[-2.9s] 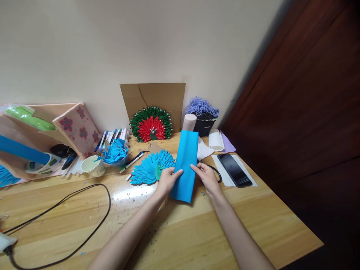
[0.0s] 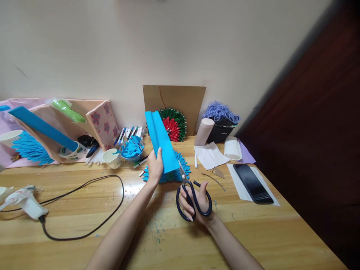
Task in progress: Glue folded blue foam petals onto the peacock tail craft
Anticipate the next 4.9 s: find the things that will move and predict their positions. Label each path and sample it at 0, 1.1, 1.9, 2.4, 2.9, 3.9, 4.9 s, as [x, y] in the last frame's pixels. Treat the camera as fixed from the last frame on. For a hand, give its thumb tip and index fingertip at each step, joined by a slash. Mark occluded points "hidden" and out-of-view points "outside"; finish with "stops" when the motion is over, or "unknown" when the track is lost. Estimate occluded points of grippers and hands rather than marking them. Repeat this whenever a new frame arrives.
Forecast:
wide folded blue sheet: [162, 143] [175, 150] [178, 150] [182, 152] [185, 155] [193, 163] [200, 171]
black scissors: [190, 192] [193, 189] [195, 186] [198, 186] [200, 185] [209, 182] [215, 178]
left hand: [161, 148]/[163, 152] [173, 153]/[174, 158] [176, 154]/[176, 159] [179, 156]/[179, 162] [183, 158]/[183, 165] [192, 164]/[188, 173] [199, 172]/[196, 179]
right hand: [205, 181]/[185, 197] [206, 181]/[185, 192] [209, 178]/[187, 191] [212, 181]/[187, 189] [210, 180]/[188, 187] [214, 174]/[192, 172] [220, 169]/[200, 166]

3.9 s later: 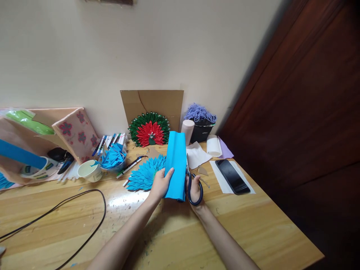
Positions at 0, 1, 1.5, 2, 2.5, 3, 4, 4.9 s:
wide folded blue sheet: [176, 166] [184, 173] [186, 178] [183, 194] [184, 193] [186, 194] [188, 189] [180, 189]
narrow blue strip: hidden hidden hidden hidden hidden hidden [199, 187] [190, 180]
black scissors: [191, 183] [197, 178] [201, 176] [203, 173] [204, 171] [206, 171] [209, 170] [204, 168]
left hand: [175, 168]/[173, 177] [182, 175]/[181, 182] [184, 178]/[184, 186] [182, 189]/[185, 188] [182, 190]/[185, 188] [181, 189]/[179, 188] [181, 189]/[181, 194] [174, 186]/[174, 187]
right hand: [196, 175]/[176, 175] [201, 169]/[185, 167] [205, 167]/[190, 176] unknown

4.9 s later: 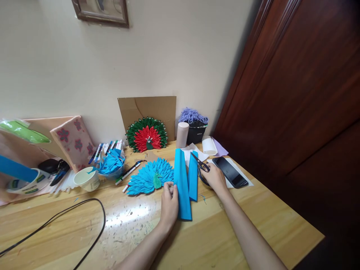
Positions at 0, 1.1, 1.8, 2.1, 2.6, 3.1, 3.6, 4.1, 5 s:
wide folded blue sheet: [182, 184] [182, 177] [123, 222] [113, 221] [124, 234] [122, 219] stops
black scissors: [202, 168] [205, 178] stops
white marker with red tip: [125, 188] [125, 188] [124, 185] [123, 183] [122, 181] [110, 212] [143, 224] [164, 243] [160, 255]
left hand: [176, 185]/[175, 186] [175, 186]/[173, 182] [119, 221]/[113, 209] [112, 222]/[101, 213] [121, 231]/[107, 212] [115, 227]/[125, 235] [129, 249]/[128, 259] [127, 239]/[132, 235] [137, 222]/[135, 220]
right hand: [201, 169]/[204, 170] [183, 176]/[192, 179] [139, 198]/[141, 199] [126, 189]/[124, 189] [128, 184]/[126, 184] [120, 244]/[117, 250] [122, 234]/[117, 231] [150, 248]/[145, 252] [147, 249]/[147, 249]

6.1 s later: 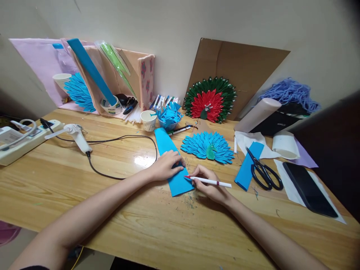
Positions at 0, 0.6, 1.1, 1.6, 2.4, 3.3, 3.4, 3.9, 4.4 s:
wide folded blue sheet: [173, 160] [173, 160] [173, 160] [173, 160] [173, 160] [173, 160] [173, 160] [173, 160] [188, 162]
white marker with red tip: [209, 181] [207, 183] [207, 188] [212, 189] [211, 181] [218, 178] [216, 176] [188, 168] [210, 174]
left hand: [185, 169]/[184, 167] [186, 171]/[185, 166] [186, 171]/[185, 166] [186, 171]/[184, 166] [186, 171]/[185, 166] [186, 171]/[185, 166] [186, 170]/[185, 166] [179, 164]/[182, 161] [181, 168]/[185, 167]
right hand: [192, 179]/[193, 180] [193, 180]/[192, 181] [194, 187]/[192, 187] [196, 191]/[198, 194] [195, 177]/[197, 180] [201, 175]/[201, 179] [202, 169]/[198, 170] [181, 168]/[185, 162] [198, 173]/[207, 170]

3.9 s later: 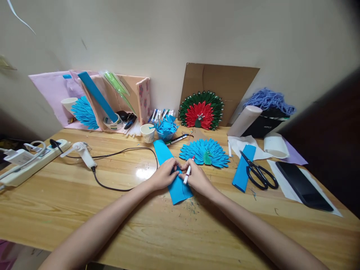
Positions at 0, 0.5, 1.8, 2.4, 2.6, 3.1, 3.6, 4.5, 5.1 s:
wide folded blue sheet: [172, 171] [187, 168] [195, 161] stops
white marker with red tip: [187, 175] [208, 179] [223, 184] [220, 188] [219, 187] [220, 189] [223, 191] [219, 186] [226, 186]
left hand: [179, 172]/[182, 169] [181, 175]/[184, 173] [197, 177]/[202, 169] [195, 176]/[201, 171] stops
right hand: [181, 175]/[184, 170] [197, 178]/[204, 175] [210, 181]/[206, 181] [207, 183]/[205, 182] [207, 183]/[204, 182] [206, 187]/[204, 186] [208, 192]/[209, 194] [205, 182]/[204, 182] [211, 185]/[213, 187]

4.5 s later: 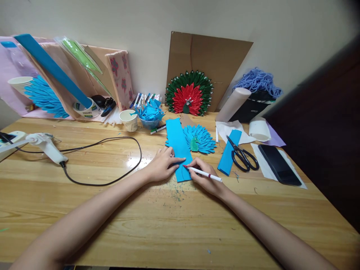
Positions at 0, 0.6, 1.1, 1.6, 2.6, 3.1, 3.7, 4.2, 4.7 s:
white marker with red tip: [203, 173] [210, 173] [214, 172] [203, 175] [224, 165] [213, 166] [211, 166] [212, 166] [215, 165]
right hand: [190, 170]/[189, 170] [196, 172]/[198, 175] [196, 170]/[197, 173] [190, 172]/[189, 172] [210, 156]/[208, 157] [197, 163]/[200, 165] [196, 166]/[198, 168] [197, 164]/[199, 166] [200, 163]/[204, 167]

